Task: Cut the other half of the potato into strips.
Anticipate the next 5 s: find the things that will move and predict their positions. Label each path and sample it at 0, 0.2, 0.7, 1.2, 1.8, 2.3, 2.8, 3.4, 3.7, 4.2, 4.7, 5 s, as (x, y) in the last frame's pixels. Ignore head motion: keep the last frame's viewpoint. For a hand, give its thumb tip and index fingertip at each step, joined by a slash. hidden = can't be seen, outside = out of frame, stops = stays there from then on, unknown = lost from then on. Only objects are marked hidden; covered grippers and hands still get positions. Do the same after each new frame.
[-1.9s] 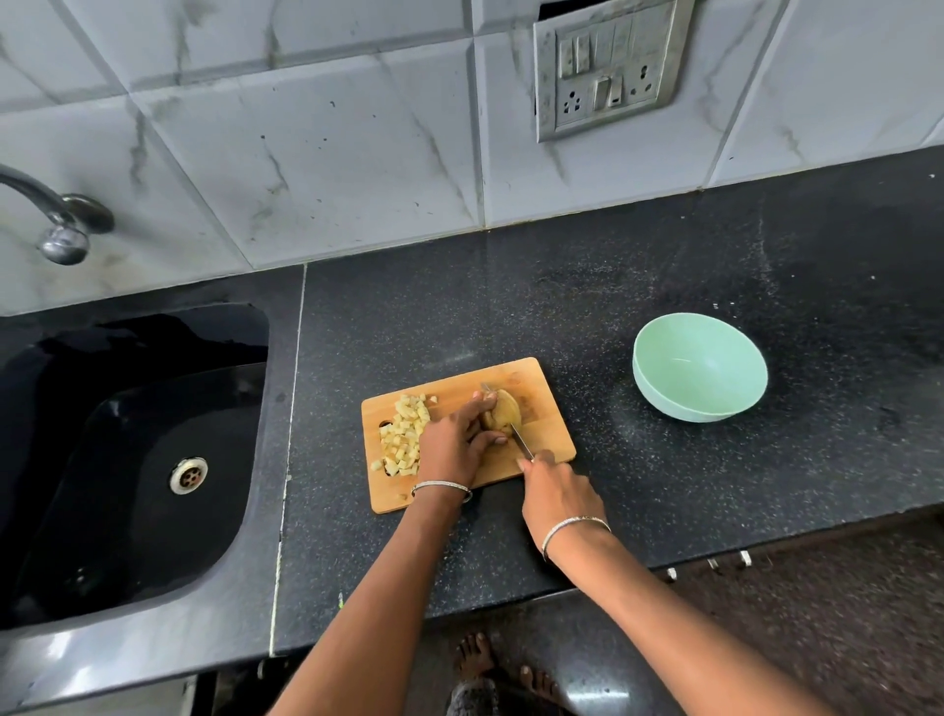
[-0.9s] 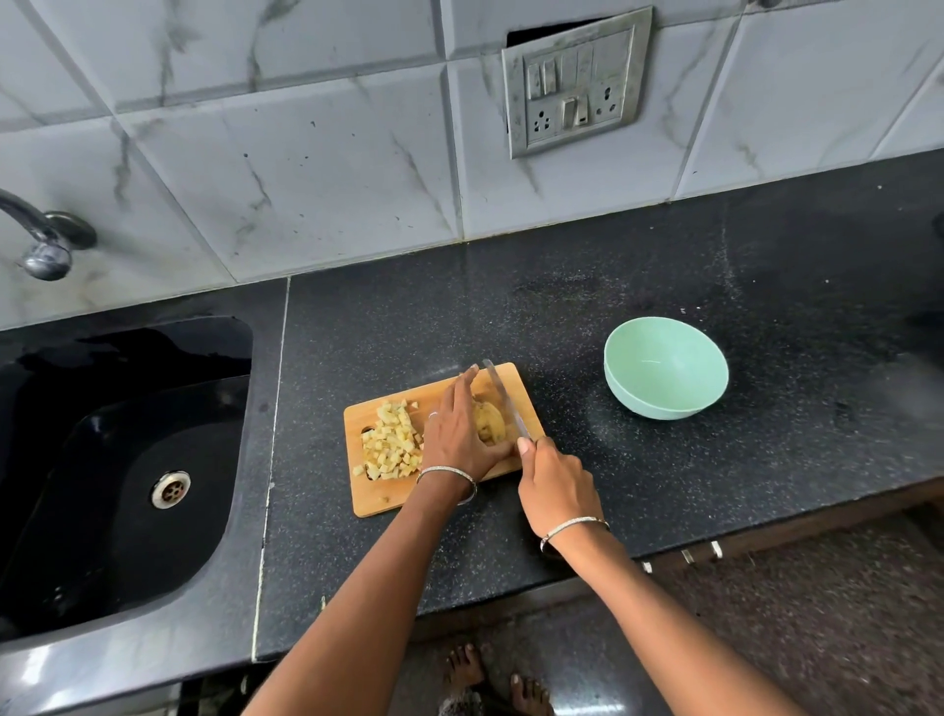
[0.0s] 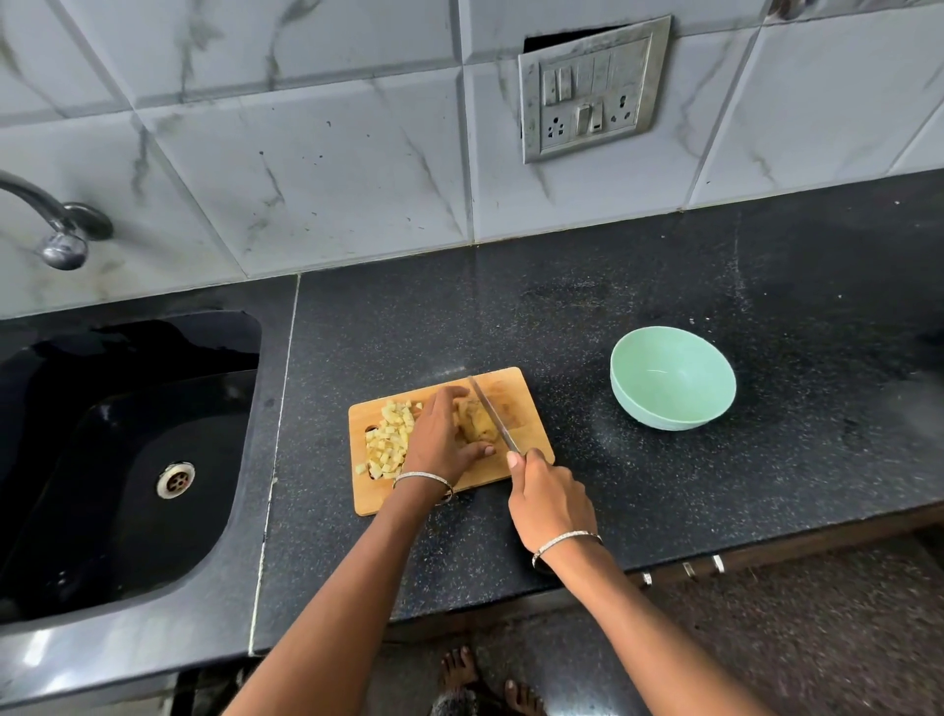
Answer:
small steel kitchen knife: (506, 435) (495, 437) (486, 424) (486, 435) (497, 451) (516, 479) (499, 445) (486, 442) (483, 434) (490, 452) (508, 455) (488, 449)
left hand: (494, 451)/(466, 395) (479, 445)/(469, 410) (470, 440)/(468, 413) (473, 441)/(466, 416) (476, 443)/(466, 418) (477, 446)/(461, 418) (477, 446)/(461, 419) (465, 445)/(460, 423) stops
right hand: (516, 450)/(527, 467) (504, 452)/(517, 468) (488, 434)/(501, 446) (486, 444)/(502, 455) (502, 460)/(519, 476) (524, 491)/(541, 504) (508, 458)/(525, 470) (490, 451)/(505, 456) (482, 445)/(499, 451) (489, 463)/(505, 474) (521, 474)/(536, 489) (493, 460)/(510, 469)

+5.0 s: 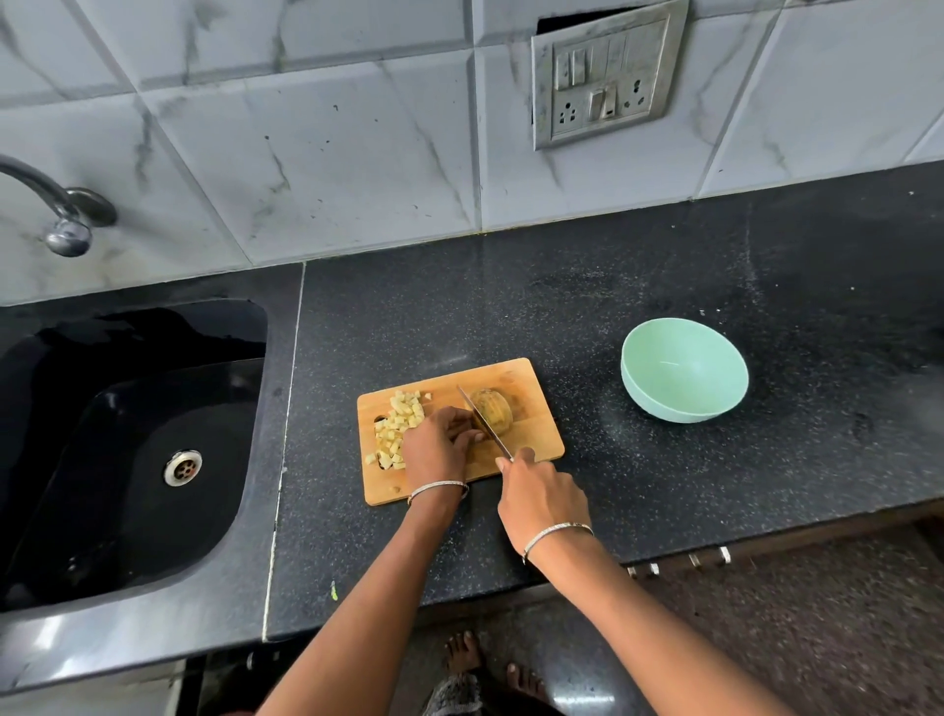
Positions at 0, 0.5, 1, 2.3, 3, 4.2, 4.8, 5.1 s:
small steel kitchen knife: (499, 441) (493, 439) (493, 444) (559, 426) (525, 438) (530, 423) (514, 422) (508, 417)
left hand: (475, 434)/(474, 418) (475, 431)/(474, 419) (472, 431)/(474, 421) (467, 423)/(516, 405) (497, 426)/(487, 383) (496, 419)/(488, 385) stops
right hand: (504, 452)/(520, 461) (499, 452)/(515, 456) (510, 463)/(517, 463) (561, 445)/(580, 477) (531, 455)/(540, 474) (537, 432)/(545, 460) (523, 433)/(527, 466) (516, 429)/(521, 457)

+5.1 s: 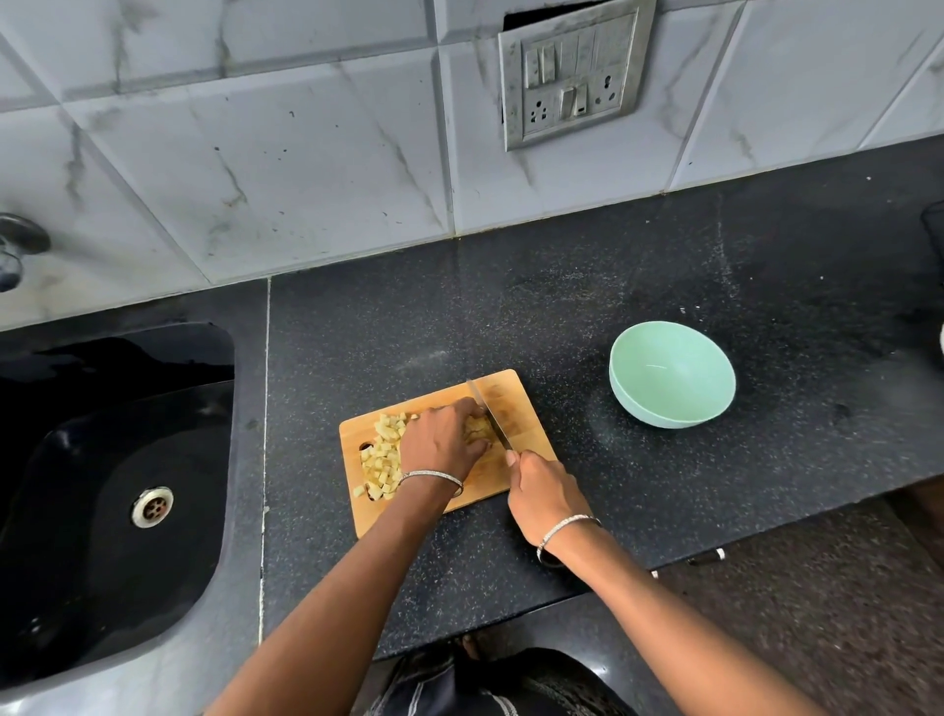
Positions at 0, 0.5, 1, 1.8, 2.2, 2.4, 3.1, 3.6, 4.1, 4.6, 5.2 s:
small steel kitchen knife: (501, 435) (503, 447) (503, 456) (527, 480) (572, 464) (546, 453) (515, 454) (505, 450) (499, 449) (495, 454) (498, 461)
left hand: (488, 432)/(480, 403) (487, 434)/(476, 404) (485, 441)/(499, 421) (489, 439)/(499, 427) (486, 452)/(504, 420) (495, 447)/(487, 399) (491, 447)/(470, 405) (478, 444)/(471, 417) (476, 443)/(471, 419) (476, 440)/(470, 417) (479, 437)/(505, 417)
right hand: (510, 449)/(517, 476) (514, 465)/(517, 478) (514, 474)/(521, 485) (543, 500)/(553, 524) (590, 477)/(600, 514) (563, 471)/(568, 500) (527, 467)/(534, 503) (513, 469)/(524, 491) (504, 468)/(519, 480) stops

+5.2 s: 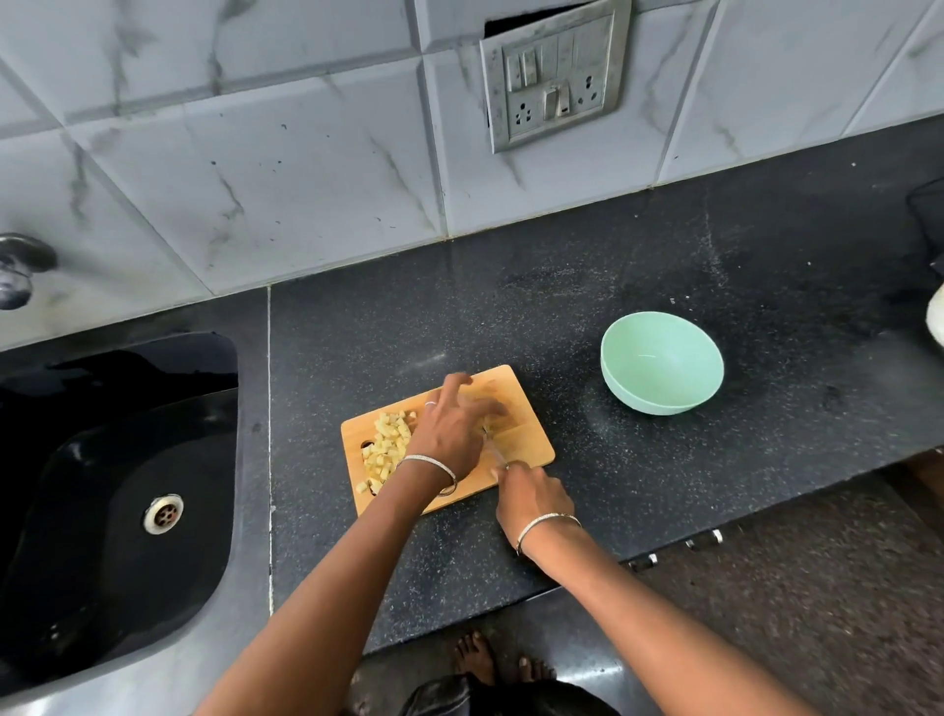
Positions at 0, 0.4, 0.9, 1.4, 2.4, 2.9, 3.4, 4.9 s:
small steel kitchen knife: (496, 453) (497, 452) (532, 483) (573, 433) (499, 453) (497, 448) (496, 447) (498, 469)
left hand: (476, 431)/(501, 410) (473, 428)/(503, 431) (472, 435)/(498, 434) (500, 434)/(491, 405) (470, 437)/(461, 414) stops
right hand: (499, 466)/(514, 477) (500, 464)/(513, 475) (545, 501)/(562, 522) (585, 446)/(592, 488) (505, 464)/(522, 478) (501, 460)/(517, 485) (499, 461)/(510, 481) (504, 487)/(520, 495)

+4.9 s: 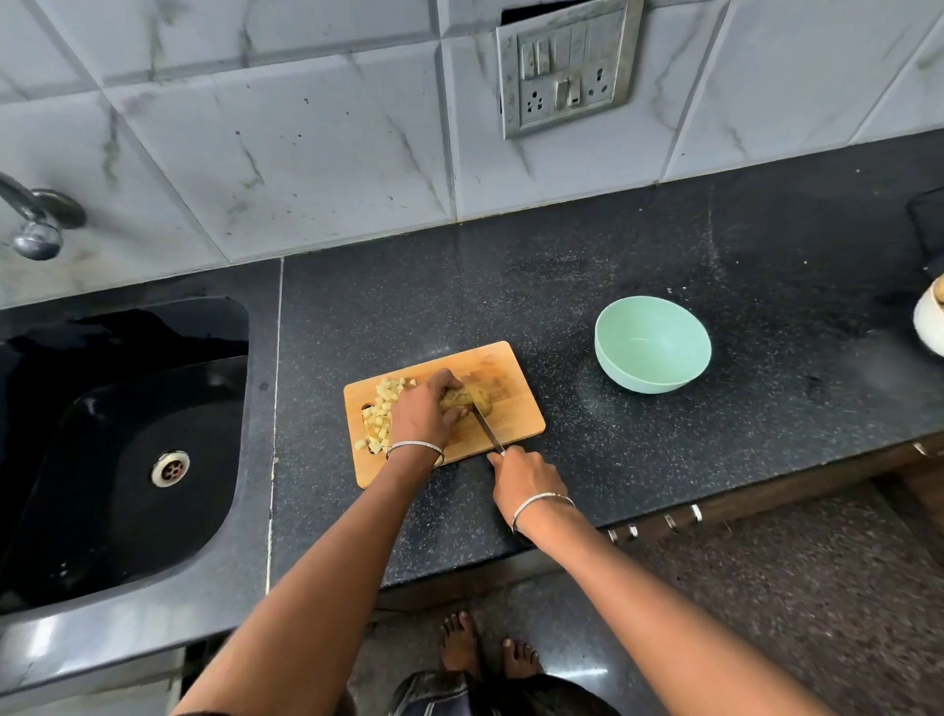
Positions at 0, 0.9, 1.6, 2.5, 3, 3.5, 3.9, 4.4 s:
small steel kitchen knife: (490, 435) (487, 436) (513, 458) (515, 436) (504, 432) (497, 416) (484, 419) (481, 409)
left hand: (463, 410)/(457, 387) (462, 423)/(494, 421) (458, 423)/(489, 416) (489, 408)/(478, 373) (487, 406)/(480, 368) (476, 415)/(455, 367) (464, 407)/(455, 386) (463, 412)/(455, 390)
right hand: (494, 451)/(509, 462) (493, 444)/(507, 457) (520, 473)/(536, 494) (519, 453)/(532, 473) (499, 448)/(511, 469) (496, 432)/(505, 455) (486, 431)/(497, 450) (485, 420)/(497, 439)

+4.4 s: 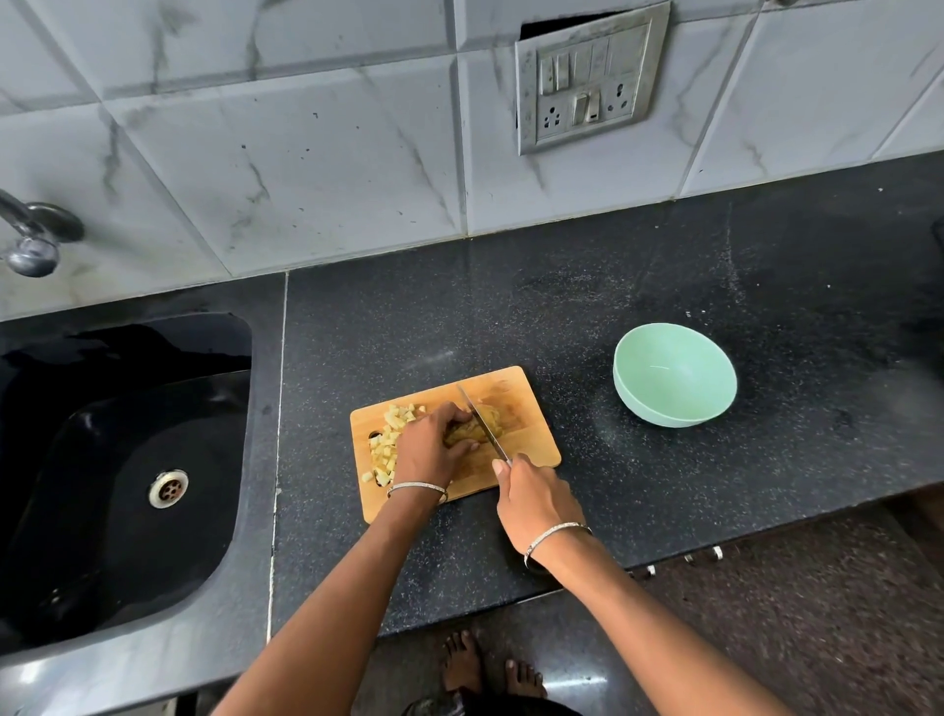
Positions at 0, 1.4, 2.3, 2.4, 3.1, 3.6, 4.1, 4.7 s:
small steel kitchen knife: (496, 443) (497, 466) (497, 462) (495, 460) (487, 458) (501, 483) (493, 466) (478, 451)
right hand: (500, 456)/(512, 475) (499, 479)/(514, 491) (502, 475)/(519, 486) (501, 476)/(519, 484) (489, 472)/(503, 483) (503, 501)/(519, 513) (500, 481)/(516, 492) (483, 467)/(497, 475)

